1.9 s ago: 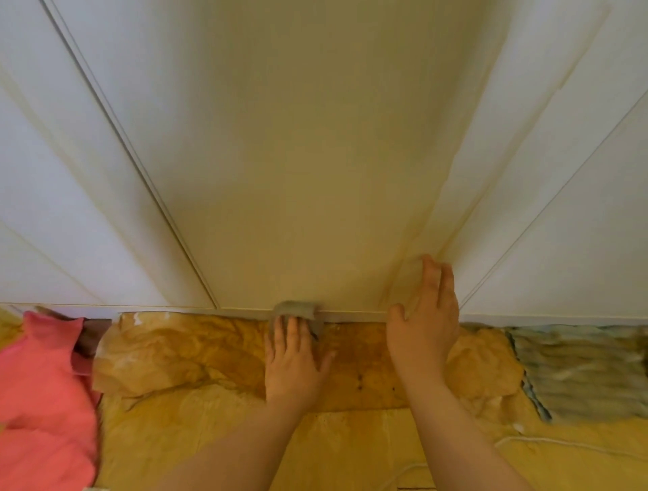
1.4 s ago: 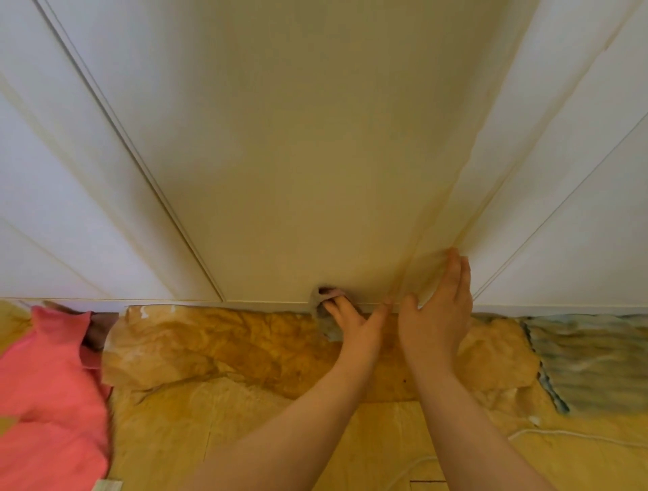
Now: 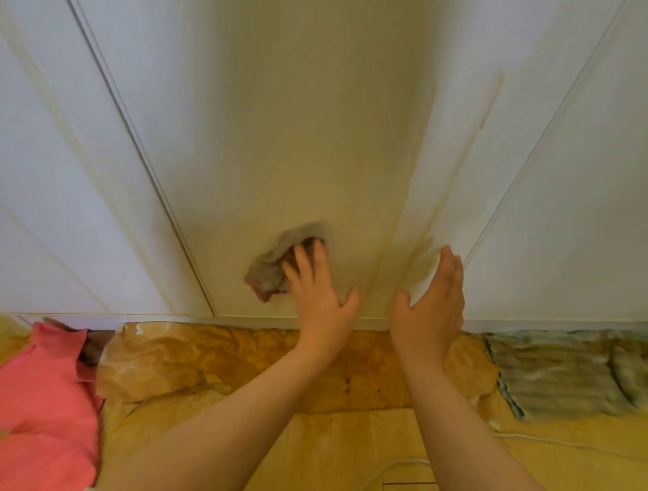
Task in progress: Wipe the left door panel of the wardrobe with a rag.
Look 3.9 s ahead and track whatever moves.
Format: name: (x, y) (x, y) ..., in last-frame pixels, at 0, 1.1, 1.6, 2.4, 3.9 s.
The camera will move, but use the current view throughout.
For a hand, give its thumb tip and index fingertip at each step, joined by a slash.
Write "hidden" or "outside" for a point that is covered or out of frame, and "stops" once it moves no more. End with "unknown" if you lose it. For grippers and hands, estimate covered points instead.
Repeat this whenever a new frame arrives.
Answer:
gray and pink cleaning rag: (286, 259) (329, 181) (379, 37) (417, 52) (429, 215)
left hand: (358, 267)/(306, 231) (355, 214)/(356, 176) (398, 80)/(400, 3) (428, 110)/(441, 35) (404, 250)/(428, 209)
right hand: (408, 292)/(447, 243) (413, 265)/(459, 213) (445, 253)/(509, 201) (465, 249)/(533, 201) (510, 244)/(583, 197)

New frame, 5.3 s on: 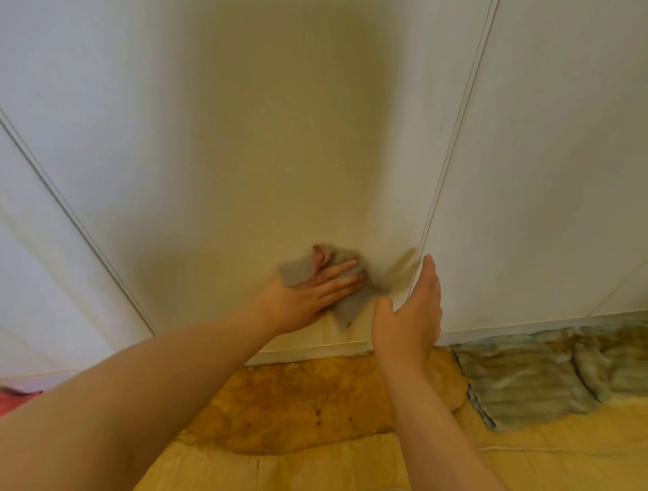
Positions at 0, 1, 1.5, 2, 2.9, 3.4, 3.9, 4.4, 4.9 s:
gray and pink cleaning rag: (332, 280) (310, 307) (325, 310) (307, 343) (346, 340) (340, 343) (332, 313) (372, 254) (364, 234)
left hand: (331, 291)/(355, 268) (306, 321)/(337, 301) (314, 330)/(327, 315) (290, 358)/(298, 343) (345, 355)/(365, 335) (321, 371)/(327, 356) (330, 324)/(350, 308) (359, 268)/(387, 242) (345, 251)/(380, 230)
right hand: (389, 298)/(426, 252) (396, 304)/(429, 267) (368, 307)/(398, 267) (384, 316)/(416, 279) (402, 327)/(436, 294) (398, 326)/(431, 293) (403, 326)/(436, 293) (400, 324)/(434, 293) (402, 317)/(437, 286)

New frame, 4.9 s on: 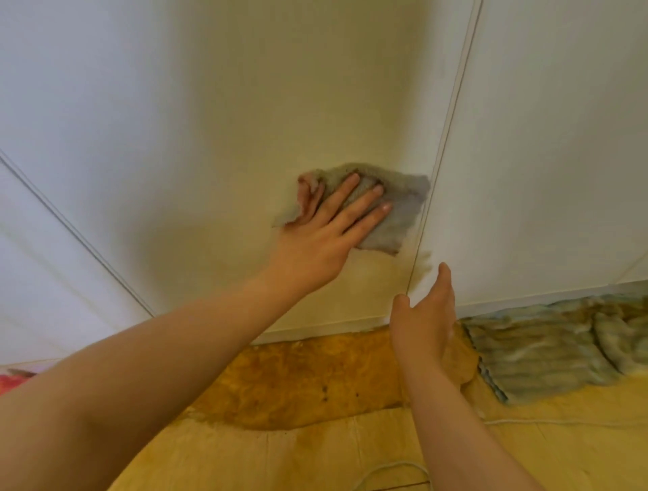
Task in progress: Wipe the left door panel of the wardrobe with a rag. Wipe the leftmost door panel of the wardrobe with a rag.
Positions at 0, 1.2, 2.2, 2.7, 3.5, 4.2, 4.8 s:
gray and pink cleaning rag: (359, 206) (150, 237) hidden hidden hidden hidden hidden
left hand: (340, 225)/(377, 200) (127, 201)/(181, 191) unknown
right hand: (405, 293)/(442, 258) (172, 202)/(154, 200) unknown

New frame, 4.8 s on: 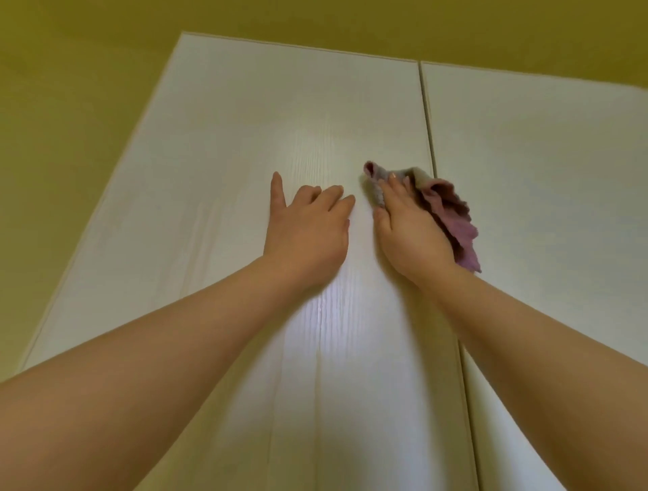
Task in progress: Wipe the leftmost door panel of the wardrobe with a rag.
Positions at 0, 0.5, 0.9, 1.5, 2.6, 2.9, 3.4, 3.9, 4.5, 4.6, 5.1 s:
gray and pink cleaning rag: (430, 208) (408, 230) (415, 207) (421, 191) (320, 183) (301, 180) (236, 190) (165, 171) (149, 198) (159, 197) (142, 219)
left hand: (347, 212)/(354, 186) (334, 214)/(346, 177) (329, 212)/(325, 184) (329, 209)/(327, 182) (172, 201)/(193, 174) (141, 196)/(141, 159) (102, 206)/(108, 174) (91, 212)/(110, 198) (92, 230)/(110, 206) (91, 231)/(114, 208) (90, 234)/(116, 213)
right hand: (379, 202)/(379, 170) (343, 236)/(351, 193) (377, 214)/(367, 180) (387, 195)/(373, 160) (286, 185)/(269, 160) (262, 177)/(242, 162) (208, 195)/(183, 175) (119, 199)/(102, 185) (101, 236)/(81, 233) (131, 206)/(107, 201) (89, 259)/(69, 265)

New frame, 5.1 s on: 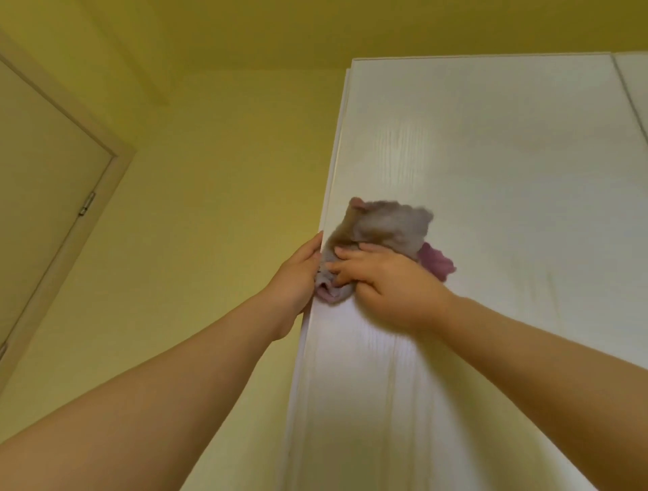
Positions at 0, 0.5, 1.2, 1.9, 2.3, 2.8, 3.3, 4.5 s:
gray and pink cleaning rag: (383, 241) (417, 199) (406, 165) (478, 232) (502, 264) (608, 249) (575, 280) (456, 238)
left hand: (324, 252)/(332, 232) (325, 244)/(328, 210) (329, 249)/(327, 218) (379, 251)/(378, 212) (400, 251)/(391, 206) (426, 242)/(425, 240) (433, 268)/(424, 244) (321, 280)/(336, 266)
right hand: (348, 277)/(317, 280) (383, 212)/(359, 183) (373, 172)/(351, 150) (434, 263)/(398, 232) (466, 278)/(424, 250) (572, 257)/(540, 218) (531, 310)/(485, 271) (432, 249)/(401, 224)

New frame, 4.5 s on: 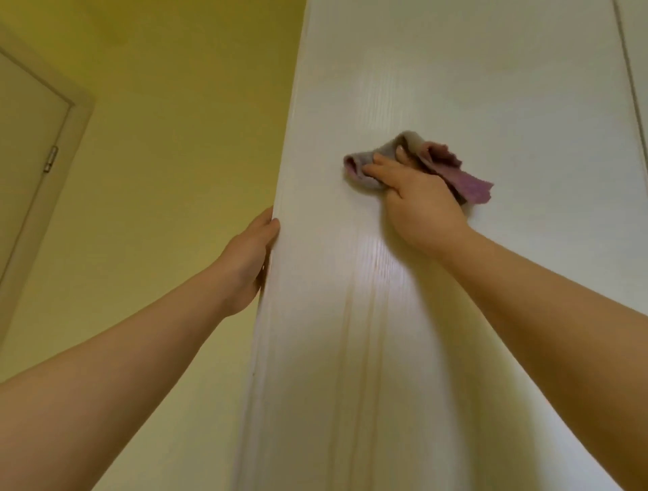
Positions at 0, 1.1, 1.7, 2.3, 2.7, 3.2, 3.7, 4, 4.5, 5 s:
gray and pink cleaning rag: (415, 168) (314, 269) (297, 312) (373, 250) (406, 265) (395, 287) (500, 209) (518, 261) (606, 262) outside
left hand: (280, 218)/(297, 204) (237, 265)/(279, 265) (235, 279)/(273, 279) (276, 262)/(265, 216) (317, 258)/(312, 225) (319, 259)/(312, 224) (399, 254)/(387, 211) (422, 247)/(417, 199) (480, 282)/(457, 245) (529, 290)/(503, 252)
right hand: (391, 181)/(361, 157) (284, 294)/(250, 261) (262, 358)/(262, 336) (339, 274)/(308, 249) (373, 309)/(339, 288) (374, 310)/(355, 308) (470, 228)/(433, 200) (491, 276)/(453, 241) (567, 279)/(532, 239) (619, 374)/(573, 318)

